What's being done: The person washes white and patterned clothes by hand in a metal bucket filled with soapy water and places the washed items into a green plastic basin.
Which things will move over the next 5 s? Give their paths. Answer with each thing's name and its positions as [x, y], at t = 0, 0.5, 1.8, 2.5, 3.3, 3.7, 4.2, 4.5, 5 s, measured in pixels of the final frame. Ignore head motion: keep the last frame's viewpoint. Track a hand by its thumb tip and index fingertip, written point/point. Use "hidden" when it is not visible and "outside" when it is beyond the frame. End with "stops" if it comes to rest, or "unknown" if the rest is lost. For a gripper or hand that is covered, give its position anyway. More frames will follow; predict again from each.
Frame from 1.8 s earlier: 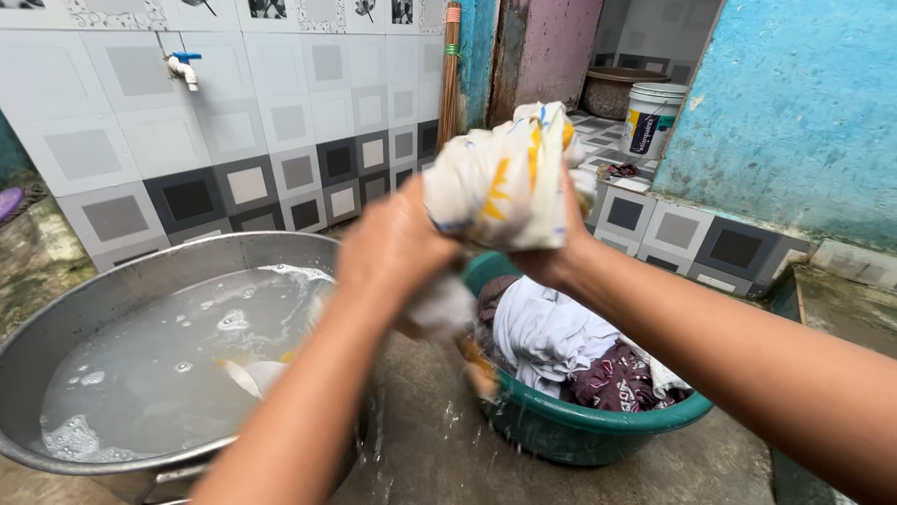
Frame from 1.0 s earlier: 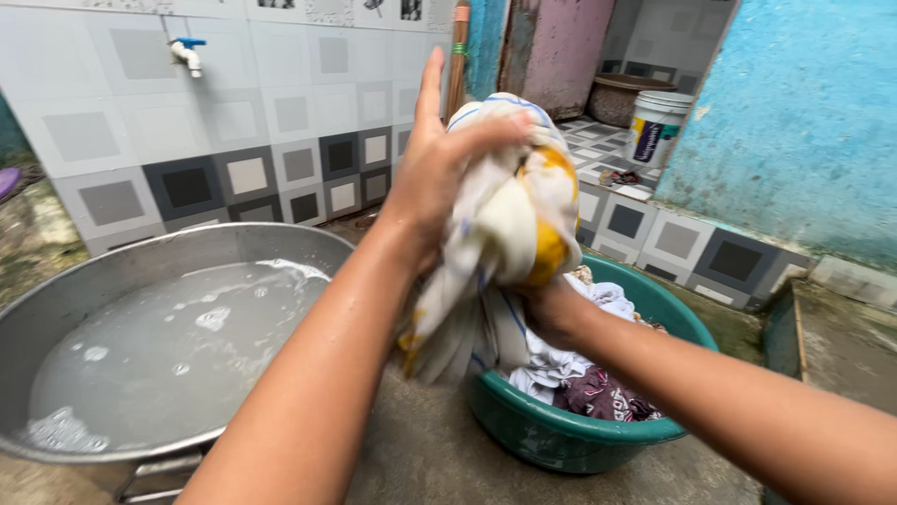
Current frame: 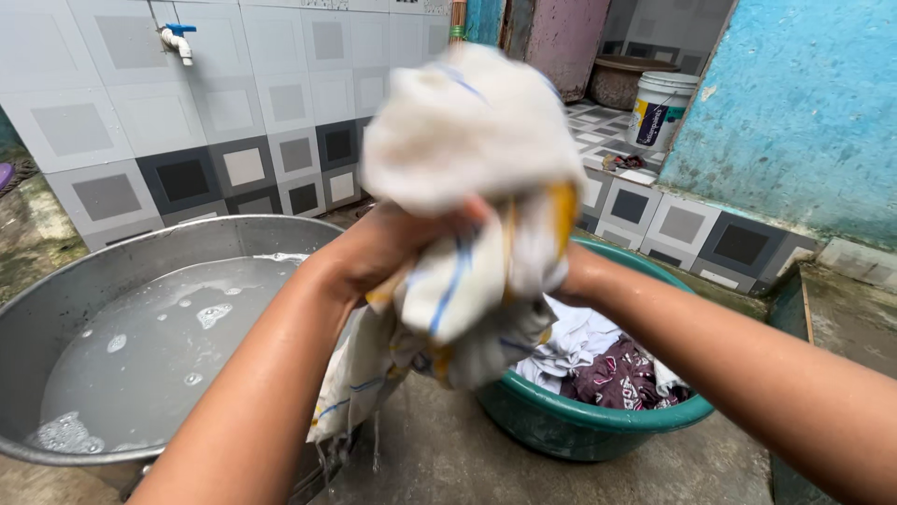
white cloth with yellow and blue print: [462, 224] [471, 189] [434, 327] [412, 248] [428, 330] [396, 332] [392, 334] [423, 373] [482, 252]
left hand: [472, 217]/[485, 203] [454, 154]/[428, 128] [414, 209]/[455, 210] [388, 189]/[442, 193] [384, 252]/[453, 251] [353, 270]/[431, 261] [353, 235]/[449, 251] [401, 261]/[488, 297] [331, 207]/[430, 238]
right hand: [483, 267]/[462, 236] [480, 233]/[464, 209] [454, 237]/[435, 241] [524, 255]/[462, 294] [474, 285]/[456, 271] [420, 316]/[398, 256] [435, 410]/[396, 301] [454, 441]/[402, 365] [549, 273]/[514, 283]

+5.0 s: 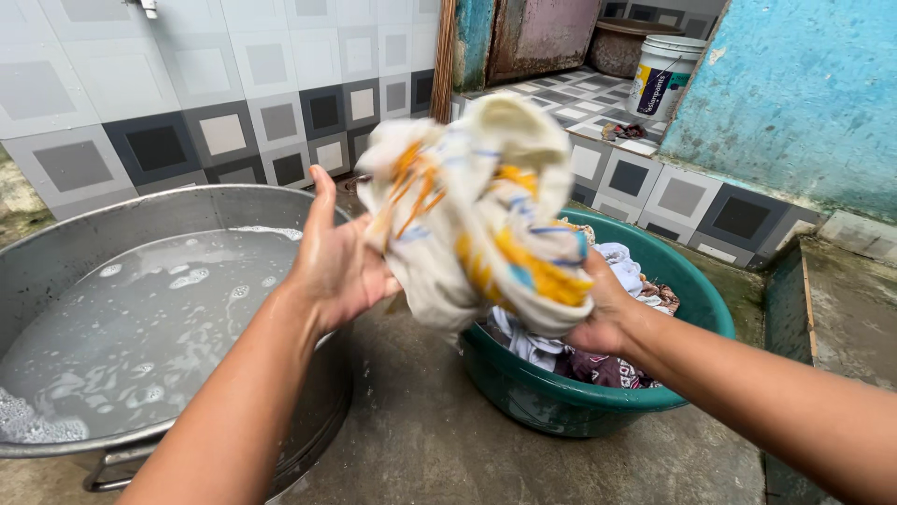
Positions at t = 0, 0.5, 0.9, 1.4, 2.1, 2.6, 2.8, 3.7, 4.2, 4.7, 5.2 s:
white cloth with yellow and blue print: [479, 217] [468, 233] [478, 281] [475, 296] [590, 226] [568, 269] [558, 268] [541, 276] stops
left hand: [312, 166]/[424, 203] [375, 167]/[419, 179] [424, 232]/[482, 248] [426, 264]/[484, 282] [525, 267]/[515, 263] [551, 342]/[527, 302] [543, 351]/[522, 310] [300, 483]/[328, 422] outside outside outside
right hand: [551, 241]/[515, 253] [547, 235]/[499, 261] [496, 276]/[487, 255] [480, 309]/[492, 292] [600, 231]/[609, 185] [583, 327]/[577, 265] [574, 326]/[564, 267] [443, 367]/[454, 356] outside outside outside

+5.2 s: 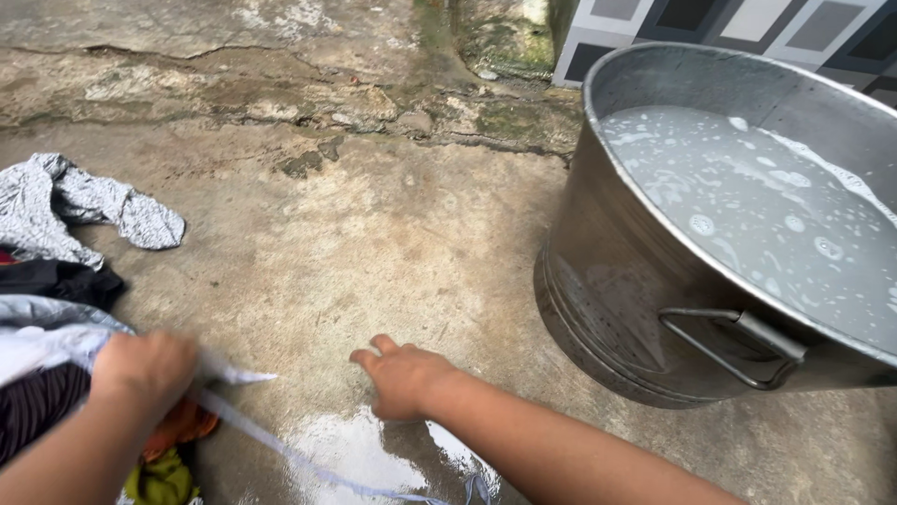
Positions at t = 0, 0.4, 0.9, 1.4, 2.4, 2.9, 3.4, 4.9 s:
pale lavender-white garment: [70, 351] [105, 360] [262, 368] [546, 304] outside [770, 325] [726, 367] [726, 271]
left hand: [182, 372]/[180, 355] [292, 260]/[280, 268] [507, 220]/[494, 221] [493, 263]/[459, 227] outside [679, 228]/[701, 204] [621, 280]/[634, 277] [663, 264]/[649, 264]
right hand: [383, 406]/[353, 353] [333, 401]/[333, 312] [430, 274]/[410, 276] [575, 276]/[591, 248] outside [809, 339]/[786, 315] [777, 337]/[742, 320] [743, 364]/[725, 332]

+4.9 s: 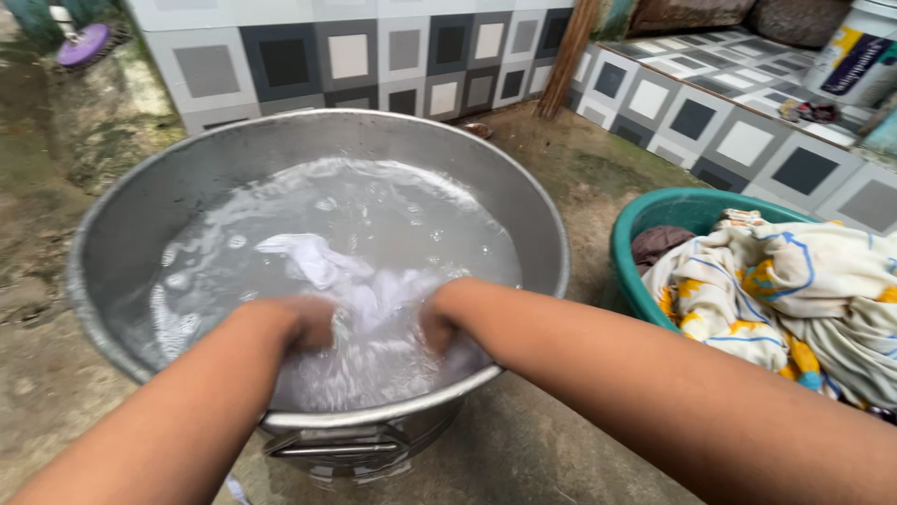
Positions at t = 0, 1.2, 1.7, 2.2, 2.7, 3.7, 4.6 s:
pale lavender-white garment: [362, 316] [355, 318] [380, 311] [375, 376] [382, 322] [374, 325] [408, 294]
left hand: [322, 334]/[320, 336] [302, 357]/[316, 357] [331, 253]/[320, 239] [303, 371]/[299, 375] [337, 250]/[332, 242] [332, 231]/[330, 220] [407, 91]/[429, 89]
right hand: [433, 373]/[419, 348] [428, 367]/[431, 363] [421, 196]/[414, 180] [455, 360]/[453, 356] [422, 224]/[422, 205] [412, 234]/[409, 206] [477, 145]/[468, 108]

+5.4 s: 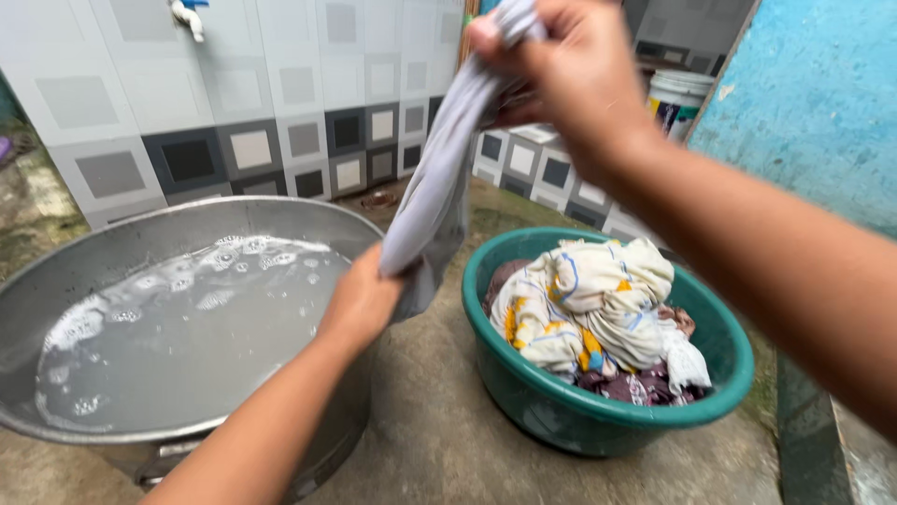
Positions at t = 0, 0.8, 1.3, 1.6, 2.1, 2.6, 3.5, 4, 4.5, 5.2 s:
pale lavender-white garment: [442, 175] [481, 307] [458, 364] [459, 363] [469, 343] [470, 334] [471, 375] [553, 346] [501, 399] [540, 356]
left hand: [414, 273]/[402, 243] [442, 220]/[417, 204] [496, 341]/[482, 253] [494, 311]/[489, 267] [471, 257]/[476, 256] [429, 244]/[448, 255] [435, 289]/[417, 300] [497, 330]/[507, 266] [457, 393]/[463, 366] [467, 380]/[492, 310]
right hand: [484, 35]/[482, 46] [492, 312]/[477, 304] [472, 331]/[456, 298] [463, 274]/[456, 253] [472, 274]/[484, 227] [482, 279]/[430, 367] [447, 403]/[466, 392] [544, 325]/[514, 374] [480, 441]/[475, 412] [503, 370]/[506, 393]

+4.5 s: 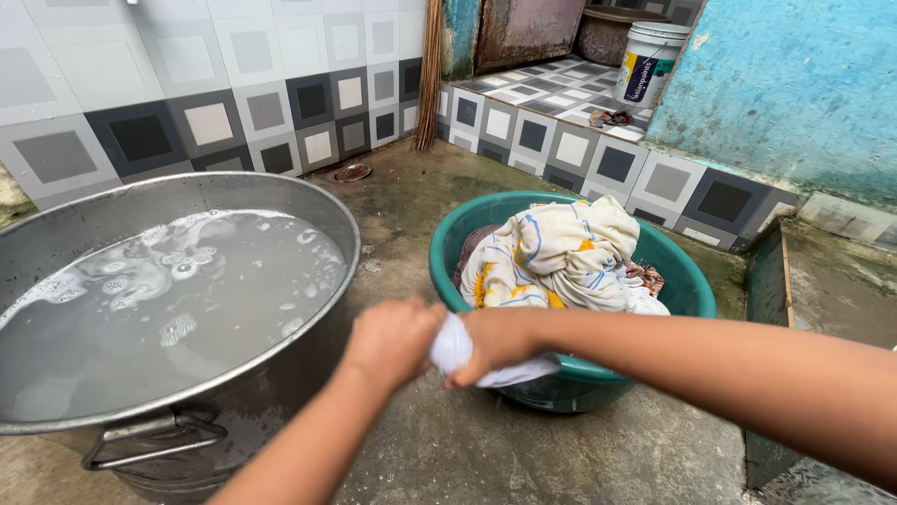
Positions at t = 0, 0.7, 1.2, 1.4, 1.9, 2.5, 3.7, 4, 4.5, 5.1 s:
white cloth with yellow and blue print: [558, 260] [558, 260] [558, 260] [558, 260] [558, 260] [558, 260] [543, 286] [575, 253] stops
pale lavender-white garment: [469, 353] [505, 308] [512, 342] [489, 359] [442, 344] [550, 199] [627, 227] hidden hidden hidden
left hand: [428, 351]/[433, 323] [432, 336]/[452, 263] [439, 322]/[446, 303] [434, 354]/[442, 335] [422, 361]/[416, 346] [448, 273]/[454, 211] [414, 302]/[426, 254] [382, 326]/[400, 281] [218, 444]/[265, 368] outside/[28, 483]
right hand: [448, 395]/[446, 368] [468, 324]/[475, 348] [463, 337]/[472, 371] [454, 381]/[480, 383] [434, 373]/[447, 338] [547, 239]/[570, 177] [555, 238]/[544, 196] [448, 262]/[413, 242] [289, 373]/[224, 340] outside

